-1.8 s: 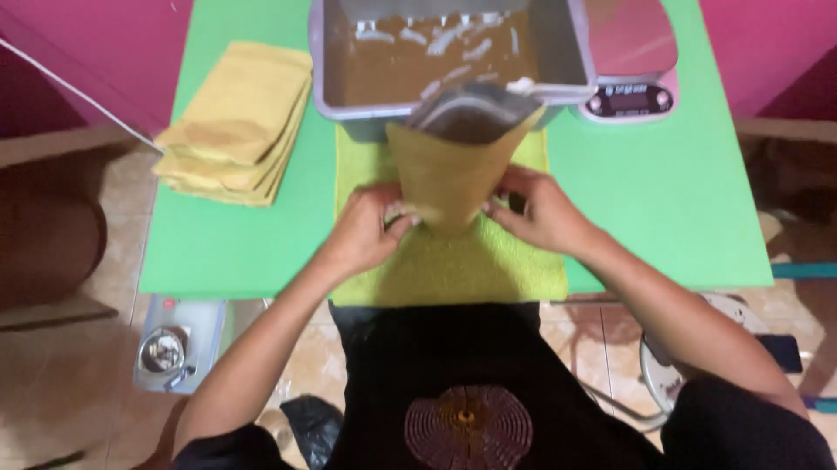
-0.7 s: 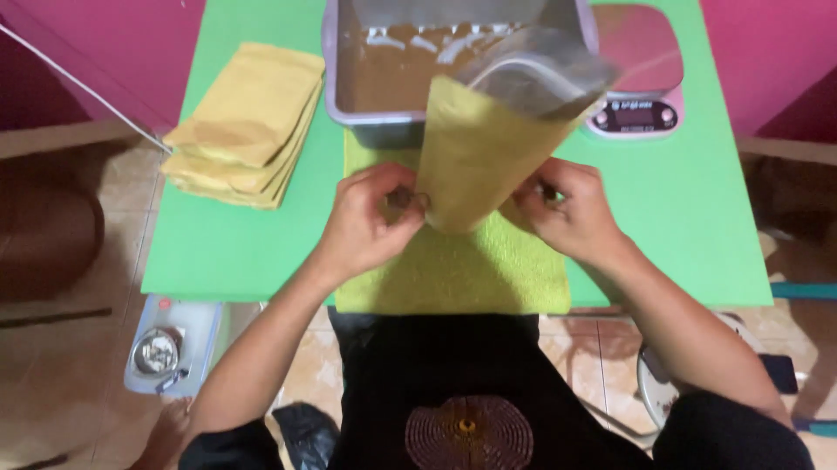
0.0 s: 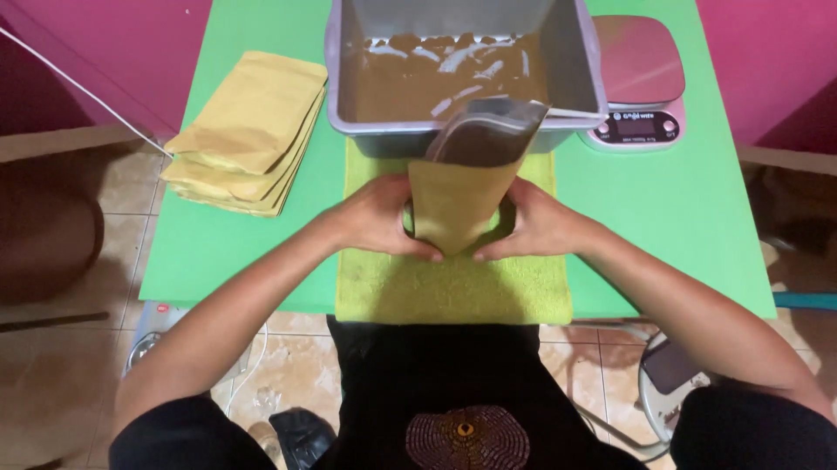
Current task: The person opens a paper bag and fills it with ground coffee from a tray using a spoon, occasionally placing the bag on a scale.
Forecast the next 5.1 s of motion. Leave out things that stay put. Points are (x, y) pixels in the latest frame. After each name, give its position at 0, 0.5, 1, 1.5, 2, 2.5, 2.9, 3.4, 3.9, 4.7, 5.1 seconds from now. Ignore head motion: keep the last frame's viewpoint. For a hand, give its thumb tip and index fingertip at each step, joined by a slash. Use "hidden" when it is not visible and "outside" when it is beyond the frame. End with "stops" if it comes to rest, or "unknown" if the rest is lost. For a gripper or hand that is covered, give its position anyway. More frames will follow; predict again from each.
left hand: (437, 256)/(438, 203) (445, 241)/(450, 171) (438, 253)/(440, 154) (429, 254)/(444, 190) (446, 248)/(456, 173) (446, 252)/(449, 159) (445, 248)/(454, 168) (445, 251)/(455, 183) (424, 192)/(429, 158) (98, 260)/(152, 271) (112, 101)/(173, 146)
right hand: (480, 258)/(467, 193) (458, 244)/(460, 186) (445, 253)/(451, 182) (458, 259)/(453, 180) (459, 257)/(457, 177) (456, 260)/(454, 171) (466, 260)/(460, 167) (454, 253)/(452, 172) (513, 205)/(522, 155) (769, 196)/(761, 192) (742, 90)/(717, 137)

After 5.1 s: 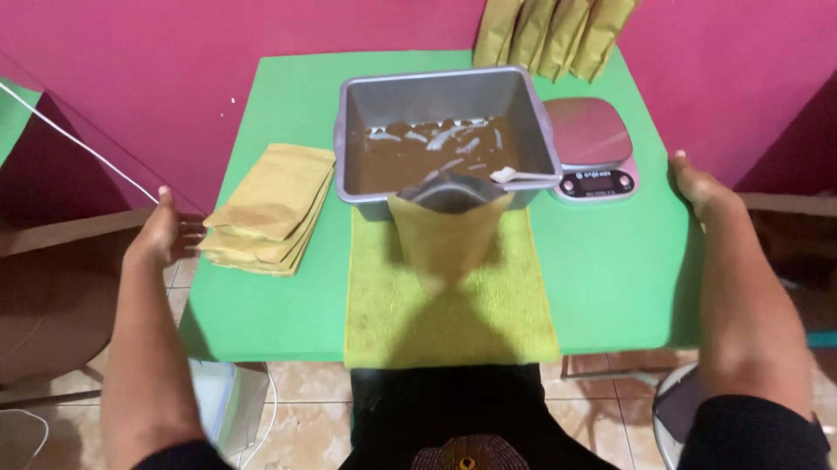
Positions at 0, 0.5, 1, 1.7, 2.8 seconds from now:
left hand: (163, 188)/(207, 221) (216, 168)/(253, 193) (221, 165)/(255, 188) (212, 160)/(244, 185) (225, 142)/(230, 175)
right hand: (682, 147)/(674, 186) (668, 138)/(655, 174) (670, 133)/(672, 156) (664, 139)/(651, 171) (664, 126)/(657, 167)

